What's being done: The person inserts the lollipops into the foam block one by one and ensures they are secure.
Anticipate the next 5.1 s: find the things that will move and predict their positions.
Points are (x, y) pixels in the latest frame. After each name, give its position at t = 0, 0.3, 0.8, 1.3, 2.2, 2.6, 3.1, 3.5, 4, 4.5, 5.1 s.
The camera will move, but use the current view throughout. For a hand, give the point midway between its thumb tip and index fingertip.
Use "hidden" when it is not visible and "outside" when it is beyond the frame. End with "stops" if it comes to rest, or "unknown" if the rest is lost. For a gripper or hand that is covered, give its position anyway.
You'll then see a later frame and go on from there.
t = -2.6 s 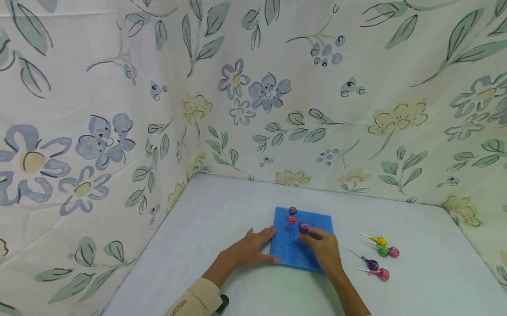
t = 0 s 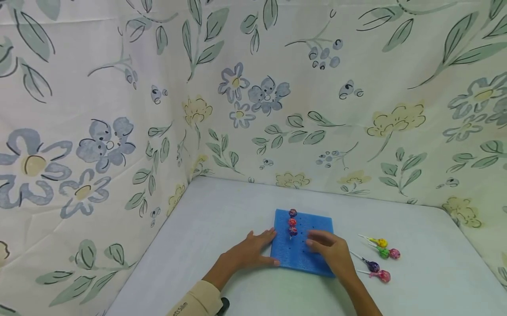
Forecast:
pink-red lollipop: (383, 276) (383, 276) (383, 276) (383, 276) (383, 276) (383, 276) (383, 276) (384, 275) (387, 265) (384, 255) (378, 253)
right hand: (308, 238) (319, 239) (337, 242) (354, 245) (384, 255) (388, 261) (384, 268) (381, 272) (385, 263) (383, 252) (373, 250)

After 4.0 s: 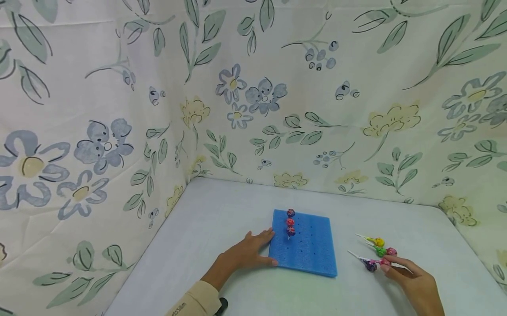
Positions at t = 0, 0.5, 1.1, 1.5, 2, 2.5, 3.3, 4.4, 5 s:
pink-red lollipop: (384, 263) (381, 254) (375, 252) (366, 248) (354, 246) (342, 243) (320, 240) (298, 242) (293, 238)
right hand: (382, 262) (380, 251) (370, 249) (364, 254) (352, 251) (340, 247) (317, 246) (294, 247) (289, 244)

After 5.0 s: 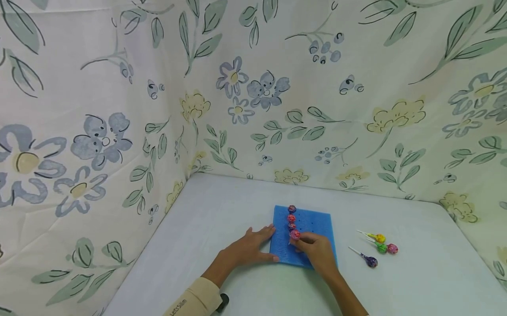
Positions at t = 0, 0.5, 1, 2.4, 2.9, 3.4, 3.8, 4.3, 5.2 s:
right hand: (291, 241) (289, 244) (292, 243) (332, 242) (349, 241) (364, 246) (373, 250) (376, 254) (371, 259)

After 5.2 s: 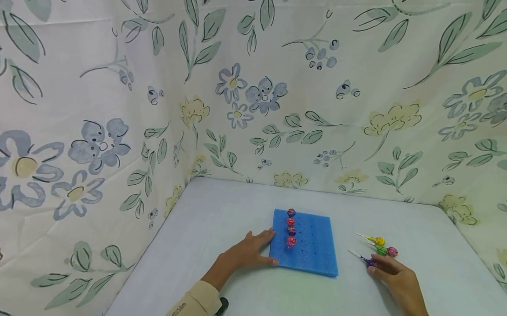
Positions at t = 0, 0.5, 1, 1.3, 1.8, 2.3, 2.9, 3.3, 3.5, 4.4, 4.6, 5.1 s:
dark purple lollipop: (371, 262) (379, 251) (373, 243) (368, 239) (350, 232) (334, 227) (320, 222) (313, 220) (310, 218) (304, 212) stops
right hand: (371, 262) (376, 250) (368, 241) (362, 239) (348, 238) (331, 233) (317, 228) (310, 226) (307, 224) (301, 219) stops

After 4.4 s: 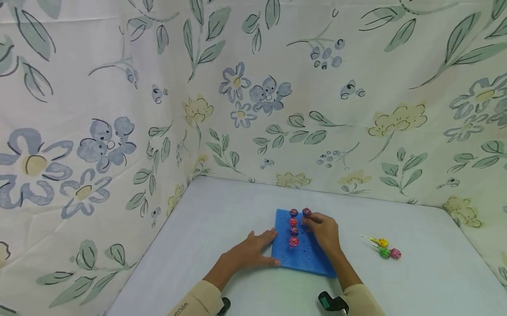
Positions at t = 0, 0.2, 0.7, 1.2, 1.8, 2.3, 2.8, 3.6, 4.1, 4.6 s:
right hand: (304, 219) (304, 219) (303, 221) (302, 223) (304, 221) (312, 222) (326, 226) (350, 232) (366, 237) (380, 243)

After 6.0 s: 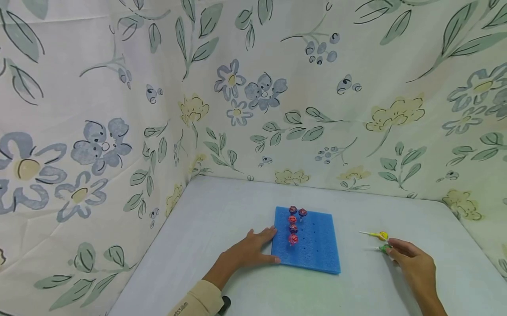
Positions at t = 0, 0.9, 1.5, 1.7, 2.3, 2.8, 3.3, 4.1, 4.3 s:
green lollipop: (386, 248) (385, 248) (386, 240) (384, 237) (377, 236) (367, 232) (361, 228) (342, 225) (337, 225)
right hand: (392, 247) (388, 251) (385, 240) (384, 237) (375, 232) (366, 234) (359, 234) (341, 230) (336, 230)

